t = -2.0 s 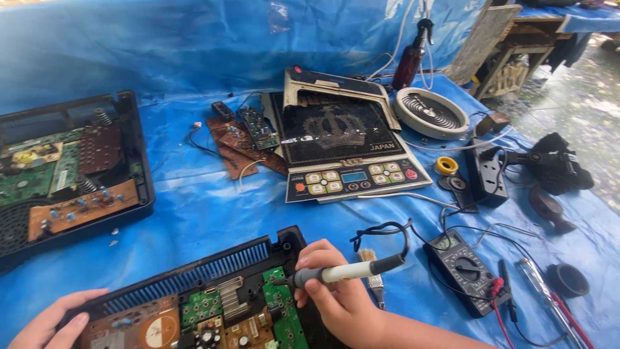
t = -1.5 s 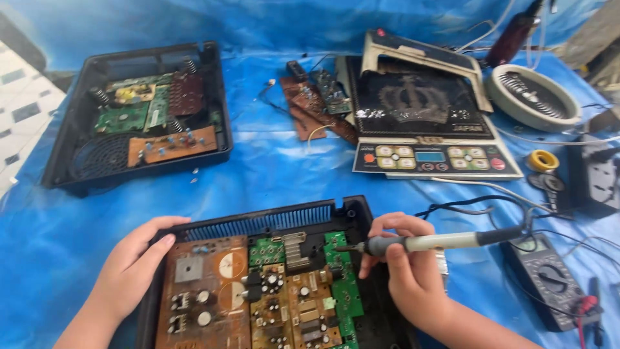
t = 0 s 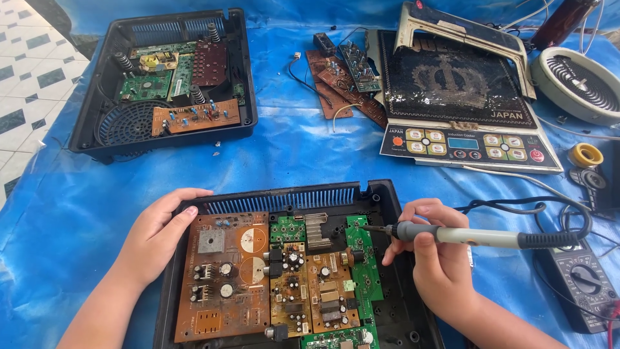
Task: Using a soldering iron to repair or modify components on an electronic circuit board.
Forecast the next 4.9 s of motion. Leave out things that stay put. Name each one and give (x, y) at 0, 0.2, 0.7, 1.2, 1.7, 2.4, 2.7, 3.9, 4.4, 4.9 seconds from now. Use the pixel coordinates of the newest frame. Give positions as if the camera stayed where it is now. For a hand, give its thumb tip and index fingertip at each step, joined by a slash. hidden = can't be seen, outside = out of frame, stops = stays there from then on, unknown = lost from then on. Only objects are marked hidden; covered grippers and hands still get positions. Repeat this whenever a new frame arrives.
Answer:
grey and white soldering iron: (421, 233) (425, 233) (410, 232) (417, 257) (408, 257) (396, 264) (394, 262) (394, 267) (393, 272) (398, 288)
right hand: (424, 234)/(423, 215) (429, 233)/(428, 213) (411, 241)/(406, 223) (403, 252)/(412, 254) (437, 254)/(414, 259) (405, 274)/(398, 274) (402, 272)/(395, 271) (403, 282)/(394, 272) (411, 299)/(394, 280) (423, 305)/(406, 303)

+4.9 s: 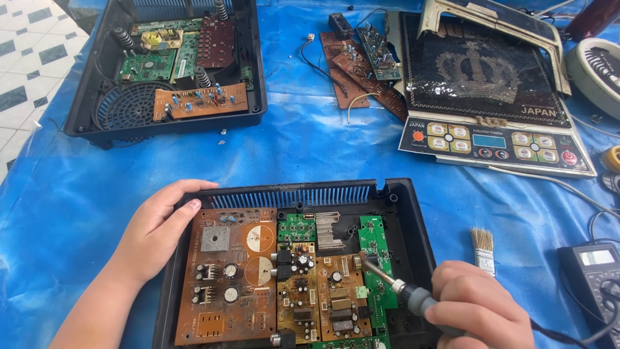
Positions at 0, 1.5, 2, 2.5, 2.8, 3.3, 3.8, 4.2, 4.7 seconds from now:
grey and white soldering iron: (424, 303) (427, 331) (430, 331) (425, 331) (423, 336) stops
right hand: (455, 327)/(431, 319) (423, 331)/outside (430, 330)/outside (425, 327)/outside (424, 329)/outside (425, 333)/outside (428, 333)/outside (425, 337)/outside (417, 342)/outside

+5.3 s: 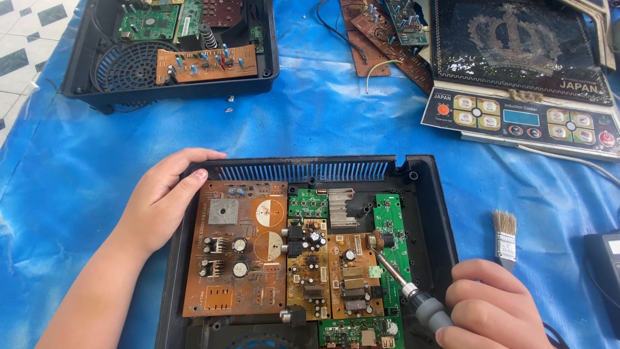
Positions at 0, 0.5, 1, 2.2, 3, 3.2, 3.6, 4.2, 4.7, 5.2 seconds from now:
grey and white soldering iron: (435, 317) (432, 315) (424, 307) (416, 302) (428, 306) (424, 304) (418, 300) (417, 298) stops
right hand: (429, 321)/(446, 339) (427, 309)/(450, 335) (413, 301)/(436, 323) (409, 301)/(427, 317) (433, 310)/(436, 322) (422, 308)/(431, 319) (409, 305)/(419, 309) (407, 301)/(418, 311) stops

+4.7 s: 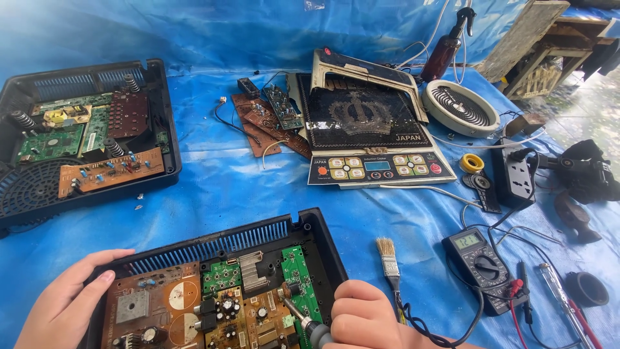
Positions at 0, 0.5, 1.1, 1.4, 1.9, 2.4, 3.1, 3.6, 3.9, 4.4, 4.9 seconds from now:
grey and white soldering iron: (321, 336) (321, 336) (323, 336) (344, 316) (338, 294) (335, 309) (339, 303) (336, 306) (337, 308) (332, 336) (320, 334)
left hand: (110, 266)/(135, 252) (111, 267)/(135, 252) (110, 266)/(137, 252) (109, 271)/(137, 255) (108, 273)/(129, 261) (109, 272)/(129, 260) (72, 260)/(104, 250) (80, 260)/(74, 265) (67, 261)/(84, 250) (34, 283)/(15, 264) (0, 275)/(13, 262)
right hand: (314, 338)/(335, 348) (313, 340)/(331, 347) (316, 343)/(329, 346) outside/(350, 325) (352, 304)/(342, 299) (345, 332)/(338, 315) (352, 325)/(350, 312) (349, 325)/(345, 311) (351, 329)/(346, 314) outside/(348, 342) outside/(328, 344)

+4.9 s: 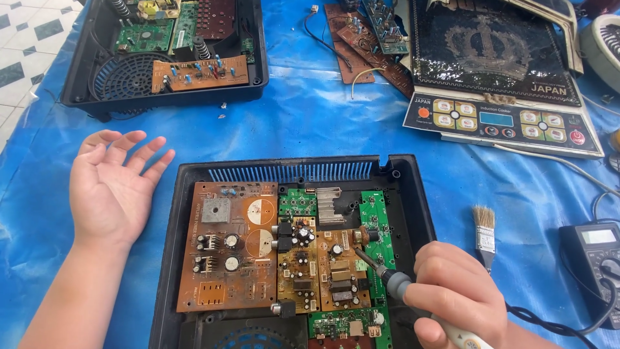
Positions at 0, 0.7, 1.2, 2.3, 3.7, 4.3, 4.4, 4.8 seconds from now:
left hand: (105, 150)/(114, 141) (110, 146)/(120, 141) (129, 150)/(135, 143) (158, 155)/(172, 148) stops
right hand: (424, 322)/(406, 299) (414, 318)/(405, 299) (385, 281)/(399, 296) (409, 317)/(404, 303) (415, 319)/(401, 303) (423, 318)/(406, 298) (424, 325)/(406, 301) (413, 333)/(401, 310)

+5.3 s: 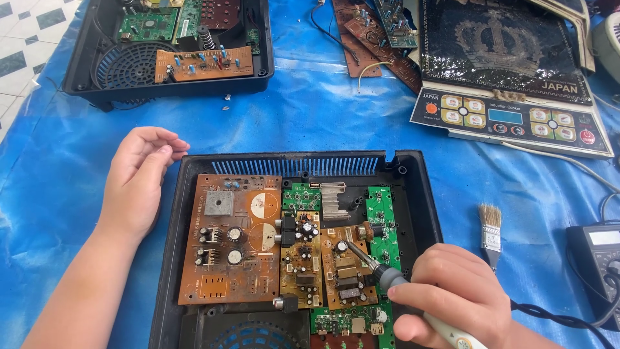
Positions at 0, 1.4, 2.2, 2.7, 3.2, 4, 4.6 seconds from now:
grey and white soldering iron: (397, 283) (447, 329) (456, 306) (431, 277) (415, 278) stops
right hand: (395, 327)/(391, 295) (490, 322)/(488, 323) (485, 307)/(485, 294) (484, 310)/(443, 276) (444, 317)/(422, 285) (433, 312)/(413, 290) (436, 319)/(415, 288)

